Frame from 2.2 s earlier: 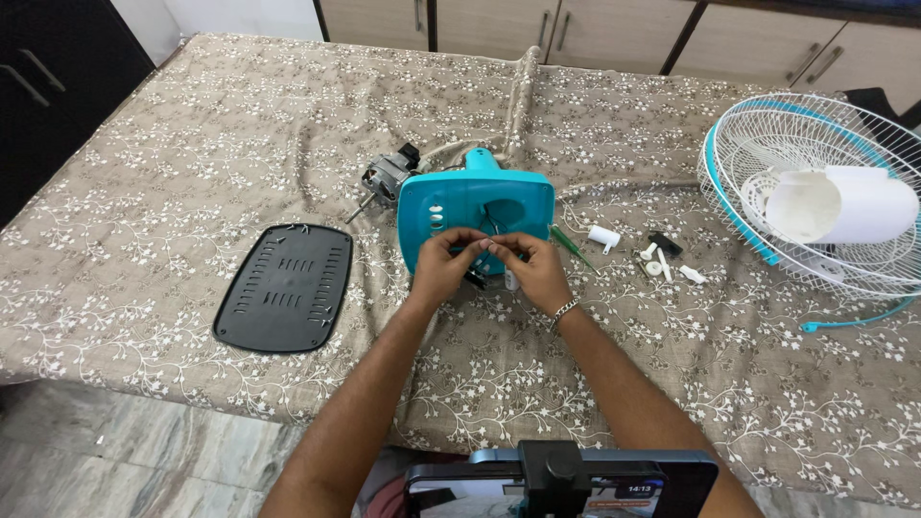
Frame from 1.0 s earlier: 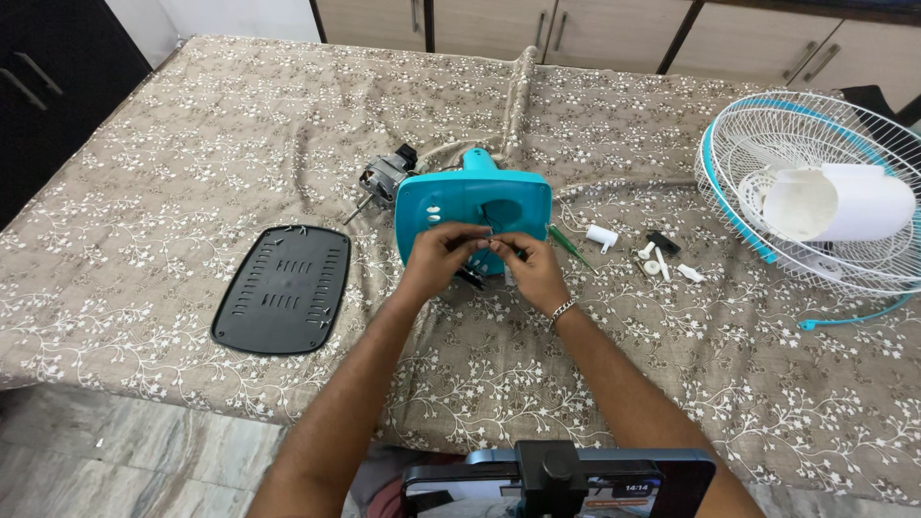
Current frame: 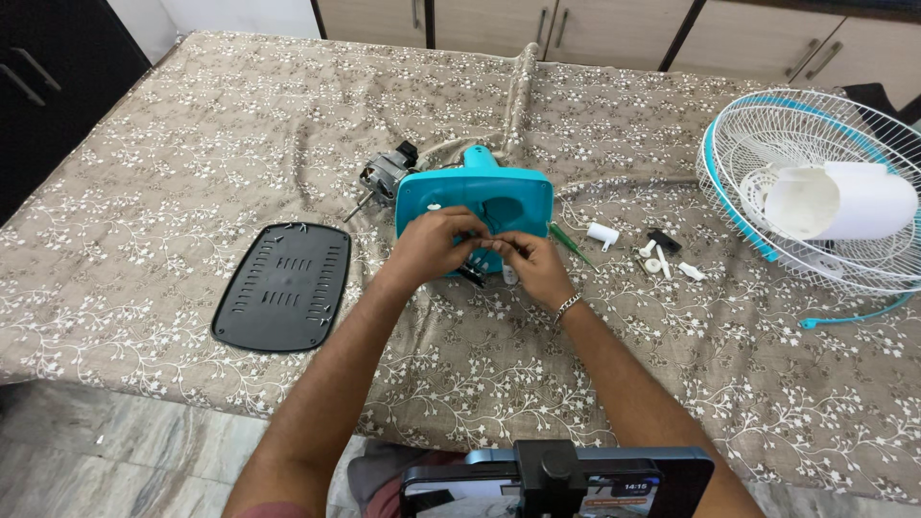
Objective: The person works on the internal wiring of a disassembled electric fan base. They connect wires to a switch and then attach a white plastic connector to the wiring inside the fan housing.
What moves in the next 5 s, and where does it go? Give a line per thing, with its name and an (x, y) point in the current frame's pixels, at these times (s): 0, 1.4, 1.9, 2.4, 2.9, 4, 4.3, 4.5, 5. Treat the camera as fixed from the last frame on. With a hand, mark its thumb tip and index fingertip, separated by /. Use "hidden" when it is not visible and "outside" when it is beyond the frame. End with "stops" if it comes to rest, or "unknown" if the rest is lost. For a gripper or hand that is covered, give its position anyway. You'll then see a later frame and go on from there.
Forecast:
right hand: (497, 245)/(488, 243) (505, 240)/(492, 243) (492, 248)/(498, 243) (500, 240)/(502, 235) (505, 238)/(499, 240) (501, 242)/(504, 235) stops

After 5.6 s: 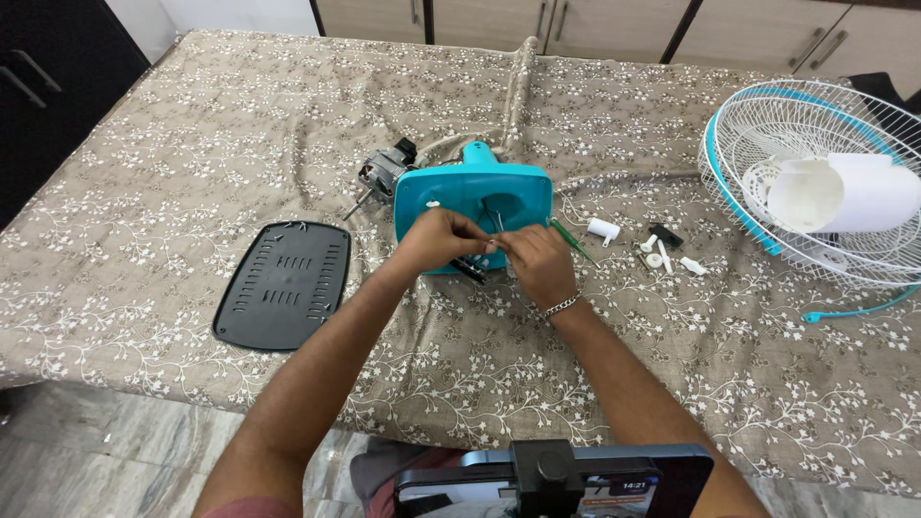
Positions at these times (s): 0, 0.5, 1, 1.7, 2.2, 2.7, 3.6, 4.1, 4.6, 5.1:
left hand: (488, 249)/(484, 245) (481, 240)/(483, 226) (484, 240)/(495, 228) (489, 241)/(490, 230) (487, 244)/(489, 232) (480, 233)/(479, 223) (492, 238)/(496, 228) (496, 247)/(493, 233) (487, 235)/(489, 223) (481, 237)/(472, 216)

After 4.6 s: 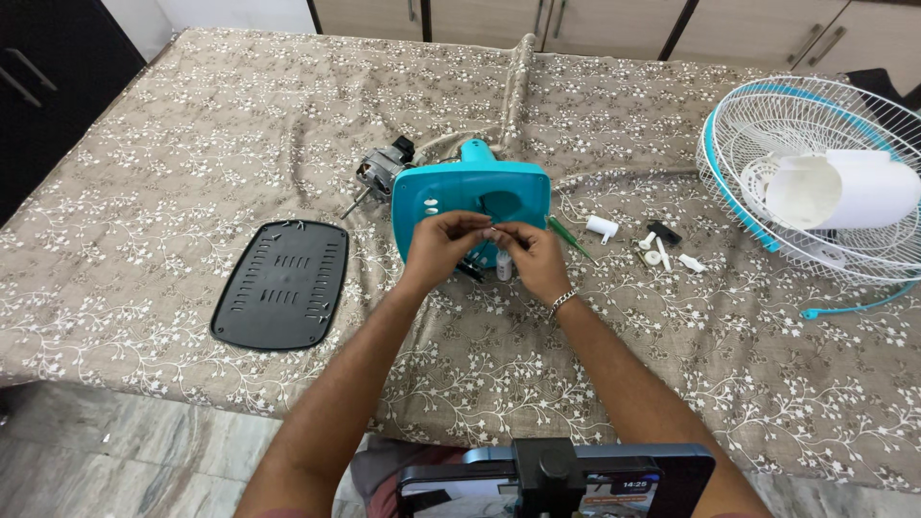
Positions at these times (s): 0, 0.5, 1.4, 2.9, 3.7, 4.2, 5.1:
left hand: (485, 232)/(487, 221) (478, 235)/(470, 213) (480, 240)/(473, 221) (473, 237)/(472, 229) (471, 240)/(473, 229) (463, 242)/(480, 236) (473, 223)/(473, 217)

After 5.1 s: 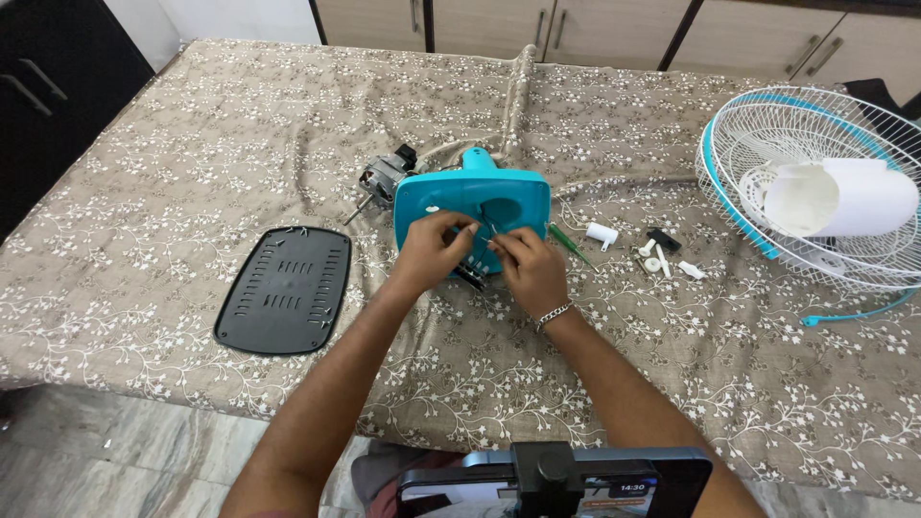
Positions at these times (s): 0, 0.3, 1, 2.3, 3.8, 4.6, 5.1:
black push-button switch: (468, 276) (468, 276) (468, 276) (468, 276) (474, 247) (478, 245) (491, 237)
thin fan wires: (489, 233) (495, 231) (495, 235) (500, 235) (481, 231) (453, 220) (453, 220)
left hand: (474, 231)/(473, 225) (474, 249)/(486, 238) (479, 251)/(478, 252) (476, 234)/(471, 237) (467, 281)/(473, 245) (453, 263)/(447, 239) (437, 233)/(430, 217)
right hand: (495, 249)/(495, 240) (495, 247)/(497, 242) (499, 256)/(495, 245) (495, 254)/(499, 245) (464, 281)/(486, 238) (473, 265)/(508, 218) (485, 254)/(512, 224)

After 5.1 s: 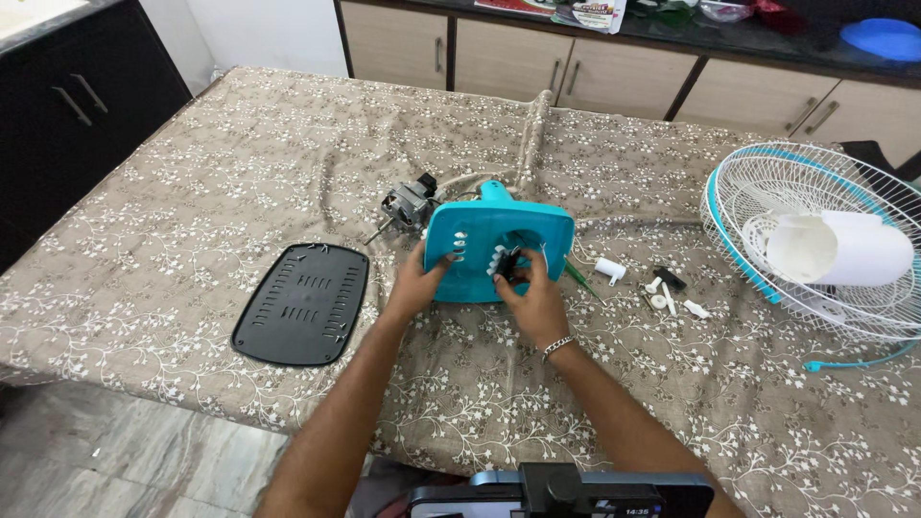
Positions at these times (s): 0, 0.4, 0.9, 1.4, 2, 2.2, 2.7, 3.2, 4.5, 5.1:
black push-button switch: (504, 262) (489, 255) (489, 248) (476, 250) (464, 247) (463, 249) (454, 247) stops
white cylindrical connector with leads: hidden (544, 290) (544, 290) (544, 290) (544, 290) (544, 290) (539, 293) (534, 296) (506, 263) (492, 267)
left hand: (451, 256)/(443, 241) (456, 249)/(459, 242) (422, 243)/(448, 238) (438, 248)/(442, 235) (455, 259)/(448, 238) (459, 262)/(449, 237) (457, 259)/(433, 229) (440, 249)/(419, 229) (498, 292)/(492, 275) (493, 283)/(482, 265)
right hand: (496, 279)/(523, 252) (486, 270)/(508, 243) (494, 258)/(502, 236) (471, 268)/(490, 237) (462, 264)/(479, 235) (467, 257)/(474, 251) (503, 276)/(512, 259) (525, 296)/(559, 285) (510, 263)/(506, 251) (512, 272)/(510, 269)

